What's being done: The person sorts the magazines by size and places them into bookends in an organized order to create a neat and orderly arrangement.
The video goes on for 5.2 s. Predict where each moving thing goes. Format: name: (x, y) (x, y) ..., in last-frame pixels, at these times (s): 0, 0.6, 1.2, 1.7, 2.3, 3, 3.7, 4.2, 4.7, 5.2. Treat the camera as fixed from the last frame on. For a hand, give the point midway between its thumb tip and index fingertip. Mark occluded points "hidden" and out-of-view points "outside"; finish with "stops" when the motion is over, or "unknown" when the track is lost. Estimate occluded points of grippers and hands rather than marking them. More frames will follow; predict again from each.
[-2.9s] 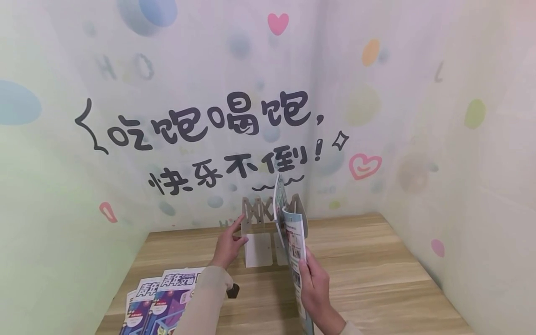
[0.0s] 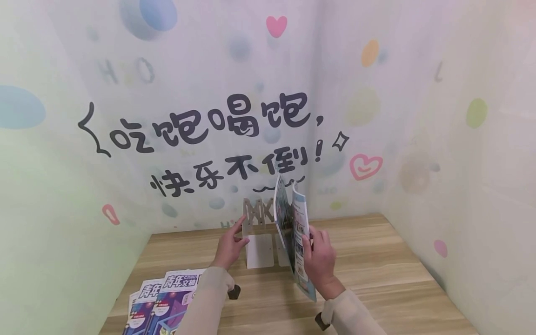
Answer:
large teal and white magazine: (300, 238) (300, 234) (304, 231) (297, 229) (293, 228) (287, 228) (285, 223) (287, 227) stops
right hand: (305, 231) (306, 228) (308, 232) (304, 237) (300, 238) (293, 240) (289, 243) (294, 237) (299, 231) (299, 225)

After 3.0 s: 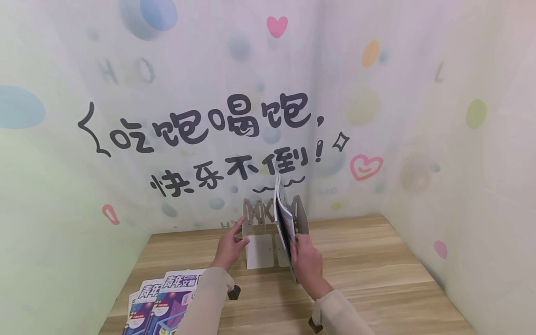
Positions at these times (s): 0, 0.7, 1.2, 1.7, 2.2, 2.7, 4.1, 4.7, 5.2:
left hand: (246, 227) (246, 227) (246, 227) (247, 227) (247, 227) (246, 227) (247, 227) (244, 229) (239, 241)
right hand: (293, 240) (289, 243) (295, 238) (299, 231) (299, 225) stops

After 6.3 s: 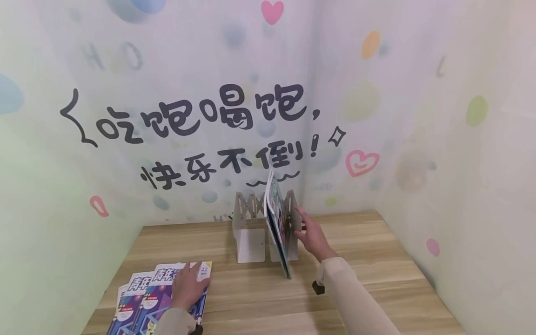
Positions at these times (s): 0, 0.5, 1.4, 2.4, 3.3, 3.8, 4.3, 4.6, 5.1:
purple illustrated magazine: (168, 303) (168, 303) (176, 301) (181, 302) (196, 304) (205, 301) (212, 298) (219, 295) (227, 290)
left hand: (204, 270) (192, 276) (178, 278) (171, 283) (185, 282) (195, 279) (200, 273) (205, 271) (215, 263)

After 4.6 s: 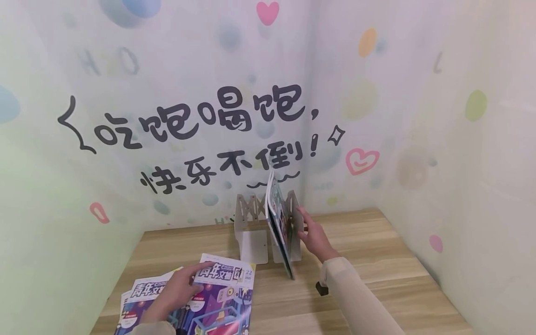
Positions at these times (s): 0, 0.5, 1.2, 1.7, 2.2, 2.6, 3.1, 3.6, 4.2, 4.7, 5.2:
purple illustrated magazine: (222, 300) (230, 293) (245, 282) (249, 279) (251, 268) (252, 262) (251, 255) (250, 248) (253, 245) (254, 242) (255, 240)
left hand: (207, 274) (218, 266) (227, 255) (230, 253) (230, 247) (229, 248) (228, 245) (230, 243) (236, 238) (240, 235) (243, 232)

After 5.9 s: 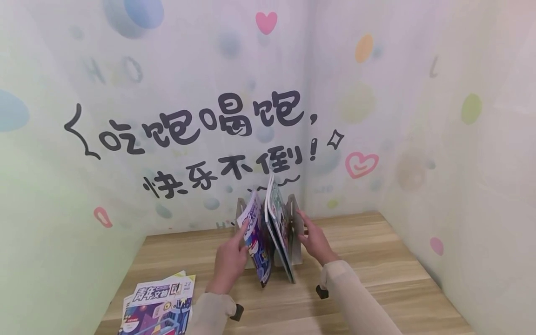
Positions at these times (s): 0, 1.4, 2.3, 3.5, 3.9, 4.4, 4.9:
left hand: (247, 232) (250, 230) (252, 231) (235, 243) (223, 250) (212, 257) (202, 266)

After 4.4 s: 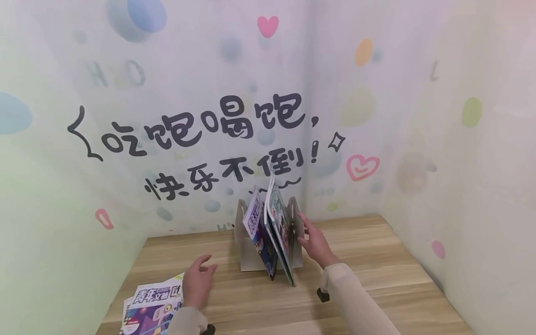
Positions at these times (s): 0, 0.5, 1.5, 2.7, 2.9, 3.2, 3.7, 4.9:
purple illustrated magazine: (153, 315) (153, 315) (153, 315) (153, 315) (153, 315) (162, 313) (164, 314) (181, 315)
left hand: (213, 258) (203, 268) (184, 280) (166, 291) (164, 292) (160, 293) (155, 296) (164, 296)

